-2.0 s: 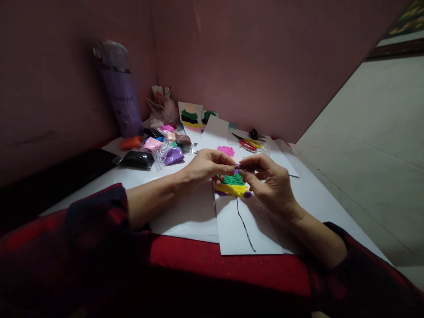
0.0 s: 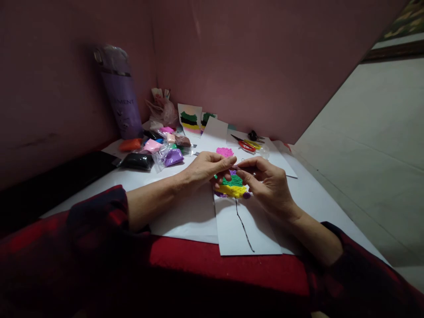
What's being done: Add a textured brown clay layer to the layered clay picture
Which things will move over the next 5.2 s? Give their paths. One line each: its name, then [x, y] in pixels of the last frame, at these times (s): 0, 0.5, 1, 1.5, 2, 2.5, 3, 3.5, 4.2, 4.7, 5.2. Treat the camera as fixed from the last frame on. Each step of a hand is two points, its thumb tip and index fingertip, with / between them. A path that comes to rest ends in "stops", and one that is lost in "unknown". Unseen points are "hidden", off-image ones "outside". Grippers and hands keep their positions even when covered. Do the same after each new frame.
left hand: [245, 160]/[231, 174] [242, 170]/[237, 167] [242, 163]/[234, 169] [241, 163]/[231, 173] [247, 168]/[236, 171] [243, 157]/[233, 174] [241, 163]/[232, 172] [245, 162]/[234, 170] [238, 161]/[231, 167] [244, 161]/[231, 172] [237, 169]/[233, 166]
right hand: [236, 171]/[237, 168] [237, 172]/[238, 168] [239, 170]/[239, 168] [237, 171]/[237, 165] [239, 168]/[238, 167] [240, 167]/[240, 166] [238, 170]/[240, 156] [241, 166]/[239, 167] [245, 161]/[236, 167] [238, 170]/[237, 169] [241, 166]/[242, 172]

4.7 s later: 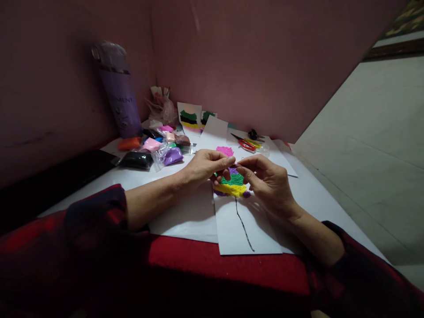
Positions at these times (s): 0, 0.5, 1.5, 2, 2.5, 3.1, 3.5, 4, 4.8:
left hand: [244, 160]/[231, 170] [237, 168]/[233, 164] [238, 165]/[235, 168] [233, 159]/[236, 164] [235, 169]/[234, 166] [236, 166]/[234, 161] [232, 162]/[228, 158] [235, 164]/[230, 159] [245, 168]/[239, 166]
right hand: [238, 168]/[237, 168] [241, 164]/[242, 171] [244, 161]/[238, 164] [245, 161]/[245, 163] [239, 165]/[239, 168] [241, 160]/[235, 169] [233, 174]/[234, 168] [236, 172]/[235, 169] [238, 168]/[240, 166]

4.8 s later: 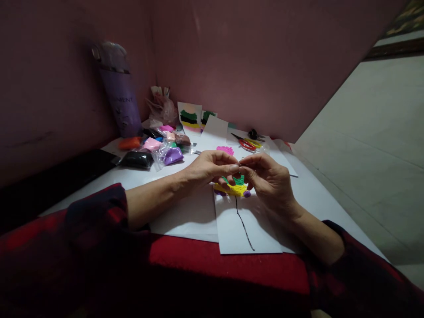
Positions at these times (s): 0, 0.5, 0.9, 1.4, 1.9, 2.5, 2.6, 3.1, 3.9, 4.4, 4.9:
left hand: [245, 167]/[239, 166] [239, 168]/[237, 163] [226, 163]/[226, 155] [233, 164]/[237, 161] [239, 164]/[237, 158] [235, 165]/[233, 165] [231, 163]/[231, 162] [234, 165]/[236, 163] [245, 167]/[236, 170] [237, 161]/[234, 163] [242, 166]/[231, 166]
right hand: [238, 168]/[241, 165] [237, 169]/[238, 165] [240, 162]/[245, 165] [234, 171]/[238, 164] [236, 166]/[238, 165] [234, 167]/[237, 168] [237, 165]/[239, 167] [239, 162]/[242, 166] [236, 169]/[239, 167] [238, 163]/[241, 165] [242, 160]/[236, 164]

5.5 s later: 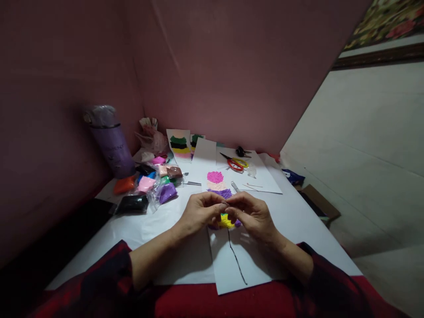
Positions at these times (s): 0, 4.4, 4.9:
left hand: [232, 204]/[226, 206] [211, 226]/[224, 210] [195, 222]/[223, 208]
right hand: [224, 208]/[226, 205] [212, 270]/[205, 223] outside/[180, 253]

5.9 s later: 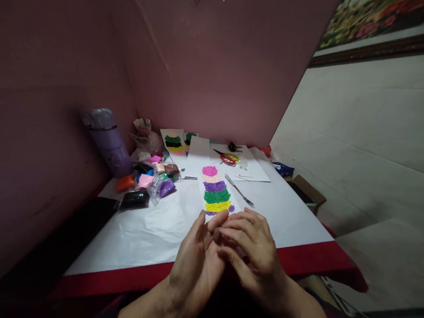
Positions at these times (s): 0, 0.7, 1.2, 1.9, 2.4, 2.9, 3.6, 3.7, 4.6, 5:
small brown clay piece: [217, 235] [227, 208] [224, 213] [223, 214] [222, 215] stops
left hand: [208, 212]/[227, 210] [253, 271]/[241, 273] [268, 254]/[258, 267] [254, 245]/[251, 263] [253, 261]/[250, 268] [249, 257]/[250, 266] [245, 254]/[250, 261] [246, 254]/[250, 261] [249, 260]/[252, 271] [247, 262]/[250, 269]
right hand: [227, 240]/[220, 236] [232, 210]/[227, 212] [228, 215]/[224, 215] [235, 217]/[222, 207] [232, 221]/[219, 211] [231, 223]/[219, 212] [231, 221]/[219, 213] [231, 222]/[219, 214] [236, 217]/[226, 212] [247, 201]/[241, 200]

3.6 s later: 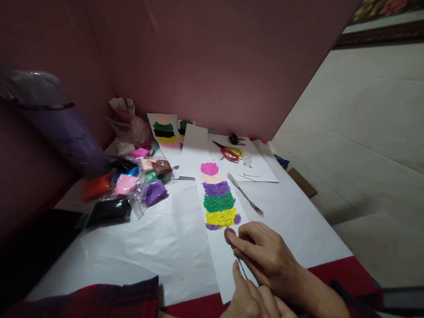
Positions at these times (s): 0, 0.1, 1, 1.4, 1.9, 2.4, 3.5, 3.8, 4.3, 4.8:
metal fork: [245, 194] [245, 194] [245, 194] [245, 194] [245, 193] [279, 208] [264, 218] [262, 214] [260, 211] [260, 209]
left hand: [258, 284]/[266, 297] [258, 284]/[266, 298] [258, 282]/[263, 298] [257, 287]/[261, 297] [260, 290]/[261, 295] [262, 294]/[262, 294] [261, 285]/[260, 294] [263, 288]/[261, 296] [260, 290]/[262, 296] [263, 294]/[262, 296]
right hand: [241, 244]/[226, 234] [241, 245]/[226, 235] [249, 240]/[238, 236] [262, 217]/[254, 215] [249, 197]/[247, 198] [258, 208]/[263, 211] [240, 226]/[245, 225] [240, 222]/[246, 222] [241, 218]/[247, 218] [243, 214]/[250, 213]

